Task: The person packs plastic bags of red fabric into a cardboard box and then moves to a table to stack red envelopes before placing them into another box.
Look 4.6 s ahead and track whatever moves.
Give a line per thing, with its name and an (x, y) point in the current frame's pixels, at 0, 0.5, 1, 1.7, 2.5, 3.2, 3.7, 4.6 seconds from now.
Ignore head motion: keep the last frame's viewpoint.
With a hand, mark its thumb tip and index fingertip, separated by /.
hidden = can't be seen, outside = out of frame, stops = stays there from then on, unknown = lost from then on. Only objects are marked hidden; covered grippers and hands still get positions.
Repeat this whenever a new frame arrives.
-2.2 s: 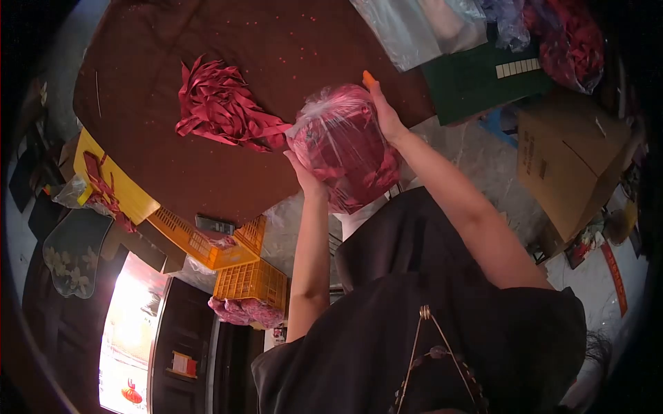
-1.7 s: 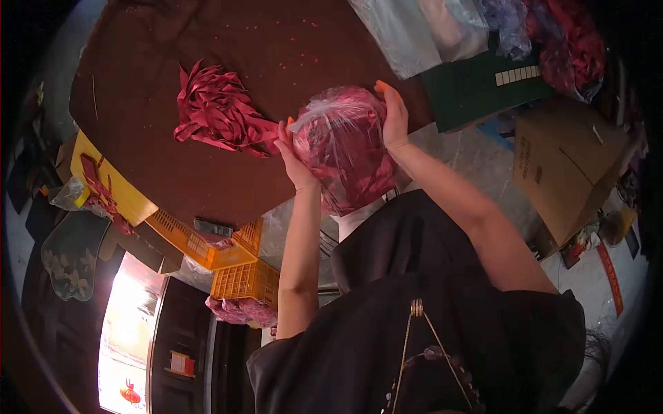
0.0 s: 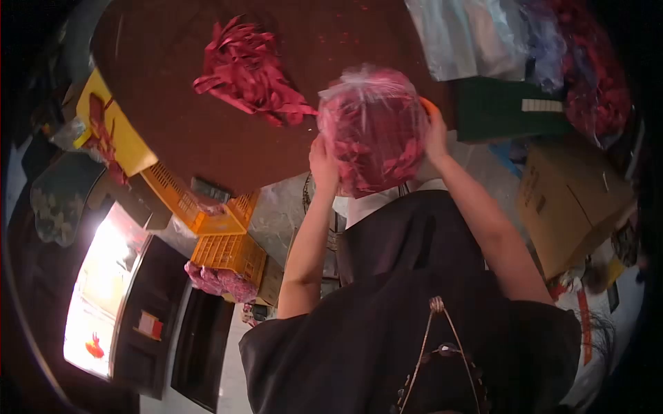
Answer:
clear plastic bag of red fabric: (373, 131) (369, 133) (367, 131) (367, 129) (372, 132) (376, 128) (380, 126) (400, 116)
left hand: (328, 140)/(322, 132) (312, 107)/(316, 87) (301, 112)/(318, 99) (325, 140)/(337, 131) (319, 170)/(331, 158) (306, 149)/(317, 133) (319, 136)/(316, 128) (338, 150)/(329, 109)
right hand: (425, 108)/(422, 100) (418, 79)/(386, 74) (429, 84)/(415, 72) (422, 113)/(405, 104) (408, 69)/(388, 65) (453, 114)/(437, 101) (448, 117)/(449, 98) (458, 137)/(448, 102)

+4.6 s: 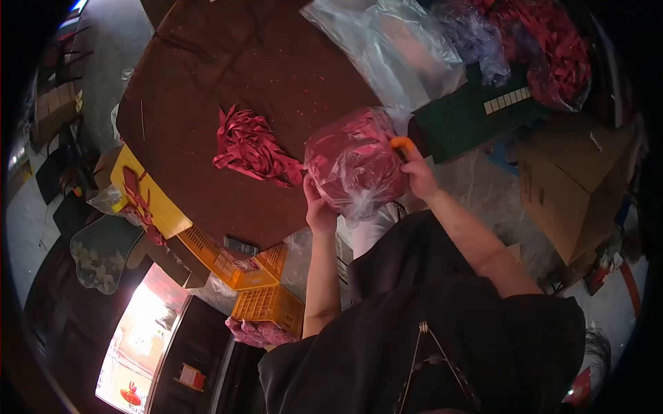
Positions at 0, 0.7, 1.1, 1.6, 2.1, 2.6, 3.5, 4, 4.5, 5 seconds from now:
clear plastic bag of red fabric: (355, 161) (364, 169) (375, 174) (369, 174) (405, 190) (520, 260) (467, 337) (432, 325) (431, 293) (432, 291)
left hand: (319, 197)/(309, 169) (312, 156)/(338, 148) (289, 170)/(302, 170) (311, 147)/(347, 154) (341, 170)/(365, 171) (505, 238)/(492, 239) (480, 321)/(469, 320) (443, 314)/(434, 313) (440, 285)/(431, 285) (440, 284)/(435, 277)
right hand: (404, 164)/(390, 139) (372, 125)/(382, 110) (398, 199)/(402, 189) (367, 207)/(375, 195) (371, 231)/(376, 222) (496, 292)/(505, 285) (470, 345)/(469, 346) (435, 332)/(434, 333) (434, 304)/(433, 305) (430, 295)/(429, 295)

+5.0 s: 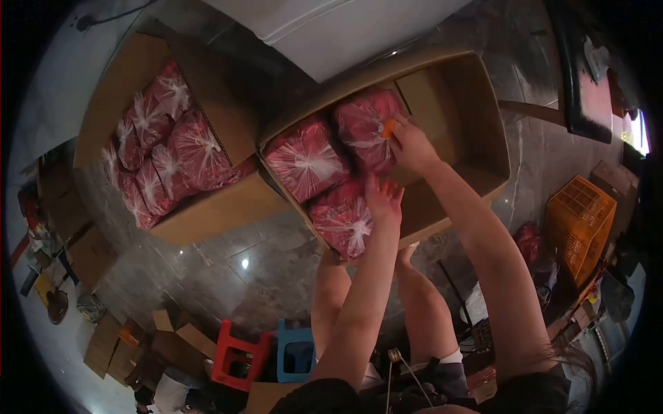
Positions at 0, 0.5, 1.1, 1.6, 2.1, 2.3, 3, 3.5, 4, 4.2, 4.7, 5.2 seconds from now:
clear plastic bag of red fabric: (370, 128) (369, 131) (396, 128) (353, 132) (358, 131) (370, 135) (366, 132) (362, 128) (356, 132) (352, 132) (329, 128) (330, 128)
left hand: (361, 176)/(370, 174) (365, 164)/(359, 168) (401, 136)/(405, 104) (390, 144)/(389, 110) (381, 139)/(376, 98) (387, 139)/(383, 98) (392, 155)/(377, 114) (258, 193)/(252, 199) (281, 186)/(288, 178) (283, 184)/(286, 180) (285, 170)/(294, 173) (282, 178)/(272, 190)
right hand: (392, 138)/(390, 132) (377, 168)/(369, 158) (434, 158)/(422, 157) (387, 137)/(368, 137) (406, 136)/(396, 136) (405, 154)/(400, 153) (427, 187)/(422, 185) (419, 104)/(410, 108) (381, 86)/(369, 92) (393, 89)/(375, 98) (407, 125)/(390, 131) (403, 158)/(402, 165)

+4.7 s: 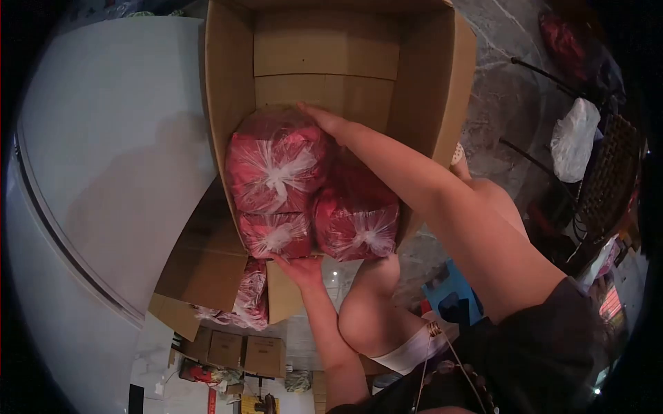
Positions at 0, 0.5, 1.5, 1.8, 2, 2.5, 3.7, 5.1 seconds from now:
left hand: (269, 254)/(286, 233) (273, 263)/(289, 255) (361, 298)/(342, 296) (419, 358)/(414, 353) (432, 394)/(421, 380) unknown
right hand: (301, 102)/(307, 112) (339, 125)/(357, 119) (430, 202)/(426, 183) (555, 323)/(555, 304) (550, 385)/(556, 370) unknown

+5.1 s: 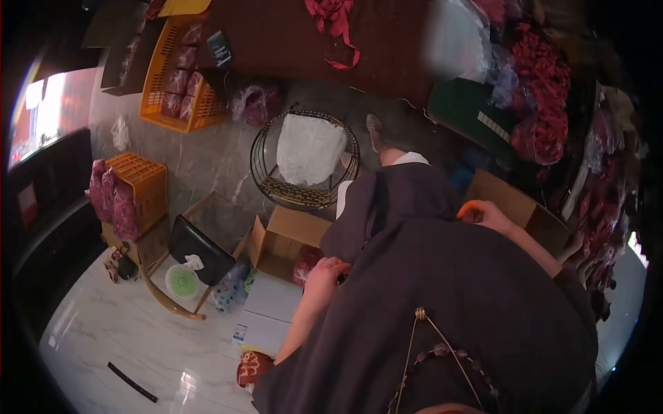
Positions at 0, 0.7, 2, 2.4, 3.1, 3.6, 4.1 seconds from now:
stack of red envelopes: hidden hidden (486, 221) (486, 221) (486, 221) (487, 214) (486, 204)
left hand: (346, 279)/(348, 267) (366, 290)/(366, 282) (509, 284)/(513, 278) (520, 276)/(523, 269) (498, 221)/(499, 208) (483, 217)/(491, 195) (498, 195)/(492, 185)
right hand: (463, 227)/(460, 219) (478, 262)/(474, 256) (495, 309)/(499, 303) (514, 298)/(518, 291) (502, 261)/(500, 256) (486, 226)/(482, 225) (483, 218)/(479, 214)

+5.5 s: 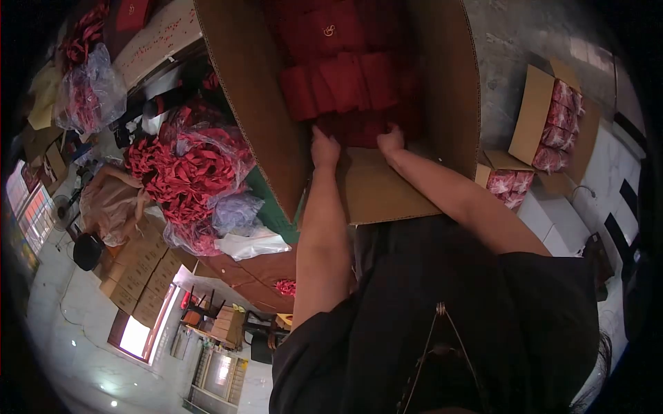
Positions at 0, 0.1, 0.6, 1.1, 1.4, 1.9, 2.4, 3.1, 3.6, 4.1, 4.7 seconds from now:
stack of red envelopes: (355, 129) (354, 129) (342, 126) (340, 123) (341, 124) (354, 129) (338, 125) (345, 122) (364, 127) stops
left hand: (333, 136)/(314, 125) (333, 135)/(314, 124) (342, 132)/(322, 123) (340, 127)/(321, 125) (342, 132)/(320, 124) (341, 131)/(318, 126) (338, 130)/(316, 123) (348, 126)/(321, 122) (339, 132)/(317, 127) stops
right hand: (382, 138)/(385, 122) (380, 139)/(383, 125) (354, 151)/(349, 137) (350, 146)/(351, 138) (357, 145)/(358, 134) (373, 136)/(381, 127) (351, 148)/(348, 137) (351, 147)/(356, 137) (404, 124)/(414, 114) (382, 130)/(392, 124) (382, 132)/(394, 119)

